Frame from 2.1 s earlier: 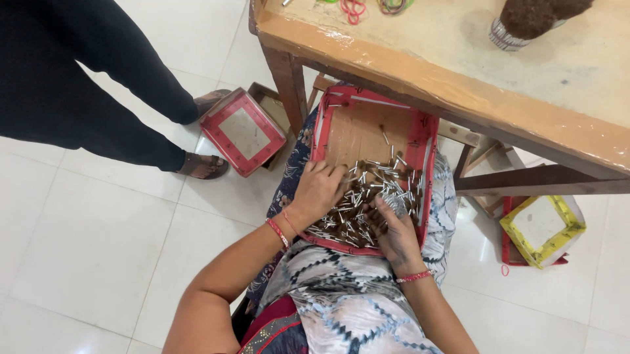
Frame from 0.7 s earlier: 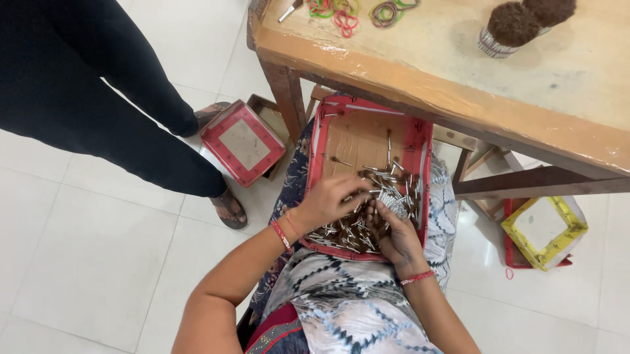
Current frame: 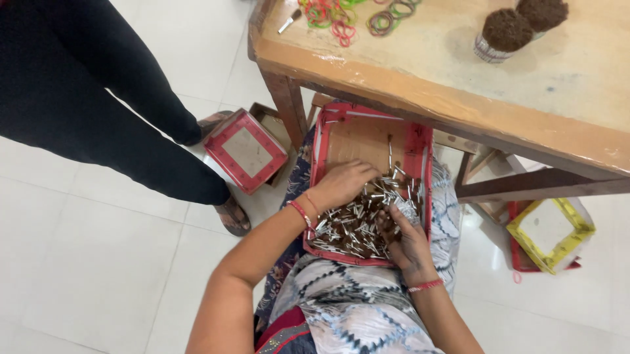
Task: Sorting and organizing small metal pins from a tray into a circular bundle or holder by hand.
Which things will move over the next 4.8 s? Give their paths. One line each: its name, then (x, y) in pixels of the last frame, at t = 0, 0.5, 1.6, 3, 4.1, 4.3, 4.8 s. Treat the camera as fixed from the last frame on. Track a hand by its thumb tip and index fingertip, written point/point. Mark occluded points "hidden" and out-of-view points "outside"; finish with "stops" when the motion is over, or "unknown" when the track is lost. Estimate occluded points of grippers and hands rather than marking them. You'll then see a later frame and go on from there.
round bundle of metal pins with brown bristles: (402, 214) (401, 216) (394, 225) (406, 216) (407, 217) (402, 215) (403, 225)
left hand: (364, 183)/(377, 173) (382, 217)/(383, 205) (346, 136)/(351, 124) (371, 185)/(376, 175) (386, 229)/(398, 222) (393, 235)/(398, 206) (395, 171)/(390, 164)
right hand: (395, 209)/(390, 207) (391, 212)/(384, 202) (384, 223)/(378, 219) (397, 214)/(390, 211) (402, 212)/(393, 210) (392, 215)/(386, 208) (391, 222)/(384, 218)

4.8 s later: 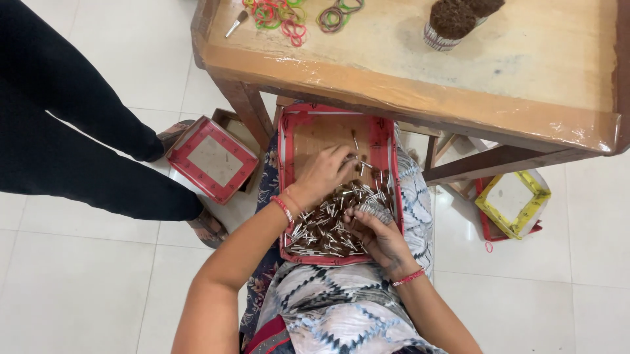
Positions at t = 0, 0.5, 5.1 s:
left hand: (356, 163)/(351, 157) (350, 161)/(354, 150) (327, 182)/(341, 153)
right hand: (361, 214)/(354, 210) (373, 205)/(370, 200) unknown

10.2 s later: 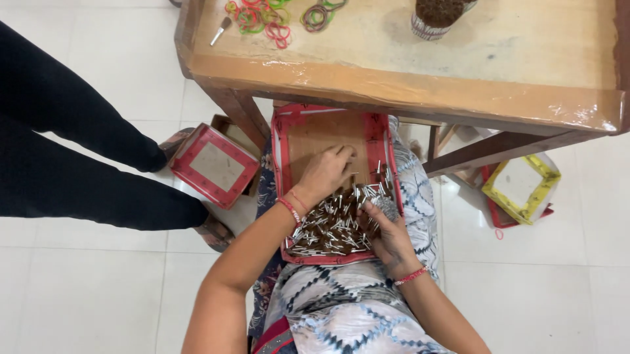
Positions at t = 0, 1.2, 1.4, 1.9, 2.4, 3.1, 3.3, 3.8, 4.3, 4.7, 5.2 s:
round bundle of metal pins with brown bristles: (381, 209) (378, 209) (380, 205) (384, 206) (381, 213) (380, 205) (377, 207) (373, 205) (395, 198) (387, 199) (378, 204)
left hand: (350, 168)/(353, 156) (345, 191)/(348, 181) (358, 198)/(360, 186) (365, 203)/(371, 190) (370, 174)/(374, 163) (359, 200)/(360, 187) (360, 218)/(361, 186) (368, 215)/(378, 182) (343, 143)/(341, 132) (345, 153)/(348, 142) (349, 149)/(347, 139)
right hand: (366, 206)/(367, 201) (363, 206)/(362, 202) (368, 203)/(365, 197) (374, 202)/(371, 197) (366, 212)/(367, 206) (368, 203)/(367, 195) (365, 203)/(363, 195) (364, 209)/(359, 204) (377, 197)/(376, 195) (372, 198)/(371, 195) (365, 201)/(363, 199)

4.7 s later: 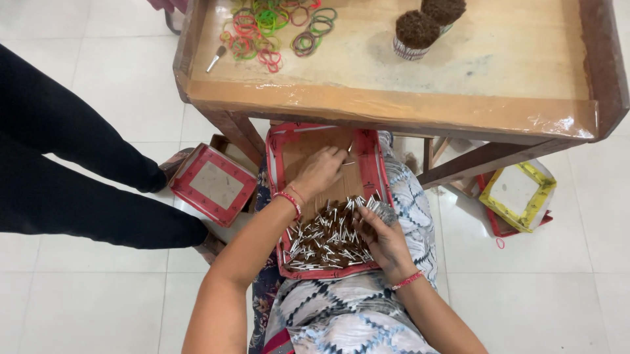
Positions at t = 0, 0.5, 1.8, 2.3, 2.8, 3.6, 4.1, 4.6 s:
round bundle of metal pins with brown bristles: (379, 214) (370, 219) (413, 223) (419, 219) (373, 218) (373, 220) (369, 222) (364, 228)
left hand: (340, 170)/(343, 159) (344, 166)/(341, 156) (361, 211)/(366, 201) (368, 220)/(374, 217) (350, 225)/(354, 205) (344, 241)/(357, 230) (343, 222)/(344, 214) (357, 258)/(365, 210)
right hand: (365, 213)/(364, 210) (359, 216)/(356, 214) (401, 218)/(400, 214) (407, 214)/(405, 210) (359, 217)/(357, 210) (366, 218)/(358, 216) (358, 224)/(355, 218) (353, 232)/(349, 222)

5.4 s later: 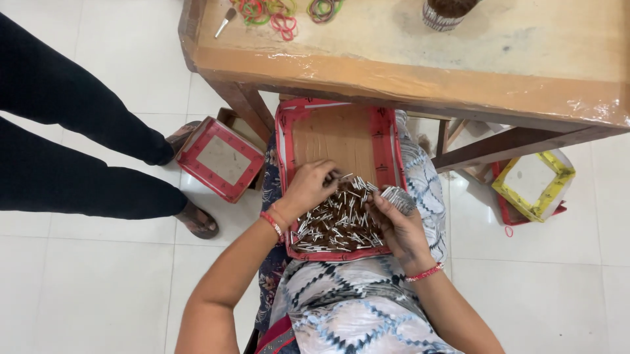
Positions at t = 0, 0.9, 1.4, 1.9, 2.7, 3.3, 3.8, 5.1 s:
round bundle of metal pins with brown bristles: (395, 201) hidden hidden hidden (382, 220) (385, 213) (377, 219) (364, 221)
left hand: (338, 184)/(341, 174) (387, 223)/(397, 193) unknown
right hand: (382, 200)/(382, 189) (360, 191)/(353, 177) unknown

